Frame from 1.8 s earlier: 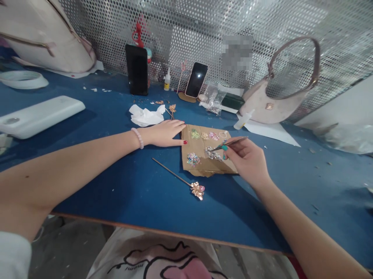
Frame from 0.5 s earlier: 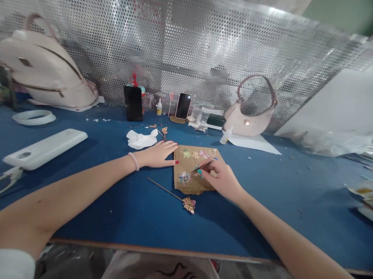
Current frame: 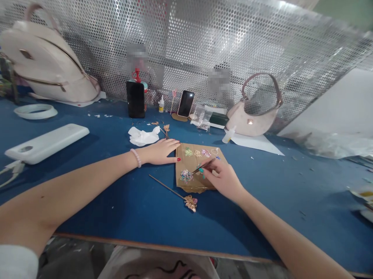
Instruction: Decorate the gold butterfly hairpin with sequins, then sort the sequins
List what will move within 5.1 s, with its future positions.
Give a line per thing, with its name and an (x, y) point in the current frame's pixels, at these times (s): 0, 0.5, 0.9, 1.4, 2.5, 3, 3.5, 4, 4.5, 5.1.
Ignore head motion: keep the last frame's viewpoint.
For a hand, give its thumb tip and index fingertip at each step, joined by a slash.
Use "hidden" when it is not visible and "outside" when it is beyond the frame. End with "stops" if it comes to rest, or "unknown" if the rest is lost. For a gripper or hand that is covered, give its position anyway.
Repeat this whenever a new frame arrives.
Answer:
metal tweezers: (203, 165) (203, 165) (203, 165) (204, 164) (228, 151) (203, 164) (202, 164) (203, 164) (226, 153) (228, 151)
right hand: (204, 169)/(200, 167) (203, 170)/(200, 168) (202, 170)/(199, 168) (204, 168)/(202, 164) (224, 155)/(226, 151) (202, 168)/(200, 165) (201, 168)/(199, 166) (202, 167)/(200, 164) (222, 157)/(224, 154) (227, 156)/(228, 152)

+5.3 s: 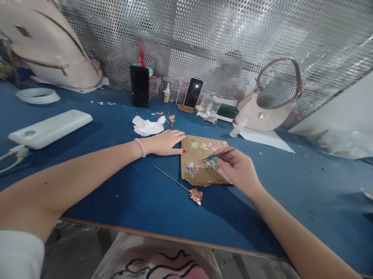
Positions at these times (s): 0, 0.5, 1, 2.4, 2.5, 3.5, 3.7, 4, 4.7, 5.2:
metal tweezers: (217, 155) (209, 159) (209, 159) (210, 159) (209, 159) (238, 146) (223, 152) (209, 162) stops
right hand: (216, 159)/(215, 155) (207, 164)/(205, 162) (208, 164)/(205, 161) (209, 163)/(206, 161) (209, 163)/(206, 161) (235, 151)/(236, 147) (221, 157)/(221, 152) (208, 166)/(204, 165) stops

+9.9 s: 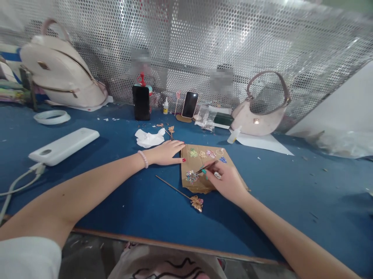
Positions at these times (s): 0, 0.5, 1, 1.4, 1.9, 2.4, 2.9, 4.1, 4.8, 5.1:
metal tweezers: (207, 167) (207, 167) (206, 167) (206, 166) (199, 171) (198, 169) (205, 166) (236, 152) (208, 164) (204, 166)
right hand: (207, 171)/(203, 169) (208, 171)/(204, 169) (207, 170)/(203, 169) (206, 170)/(203, 168) (200, 174)/(196, 172) (198, 173)/(195, 171) (203, 168)/(203, 166) (233, 154)/(235, 152) (209, 167)/(207, 164) (204, 170)/(200, 168)

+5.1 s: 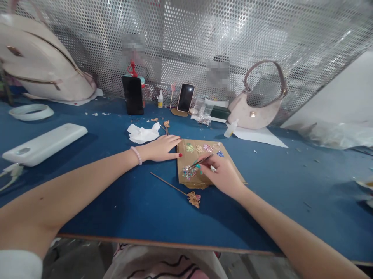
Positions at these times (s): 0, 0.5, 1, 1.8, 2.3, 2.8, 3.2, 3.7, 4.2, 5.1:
metal tweezers: (200, 161) (203, 160) (202, 161) (202, 161) (202, 162) (202, 161) (204, 159) (224, 149) (235, 147) (204, 162)
right hand: (201, 165)/(197, 164) (203, 164)/(201, 163) (202, 165)/(198, 164) (201, 165)/(198, 164) (201, 165)/(198, 164) (202, 164)/(198, 163) (203, 163)/(201, 162) (222, 152)/(223, 149) (232, 149)/(234, 147) (203, 165)/(198, 165)

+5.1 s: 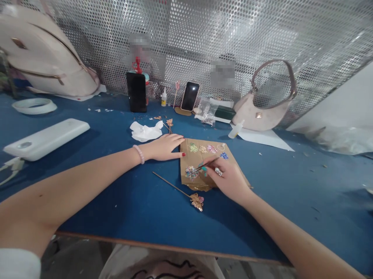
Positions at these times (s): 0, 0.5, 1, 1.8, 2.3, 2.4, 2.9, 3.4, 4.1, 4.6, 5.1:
metal tweezers: (207, 164) (207, 162) (208, 162) (207, 162) (207, 162) (207, 162) (223, 155) (241, 148) (201, 163) (203, 163) (206, 161)
right hand: (207, 167)/(202, 166) (205, 167)/(202, 164) (206, 167)/(203, 164) (206, 167)/(202, 164) (205, 166)/(202, 163) (205, 166)/(202, 162) (218, 158)/(221, 155) (236, 151)/(239, 148) (202, 167)/(197, 166) (203, 167)/(198, 165) (205, 165)/(202, 163)

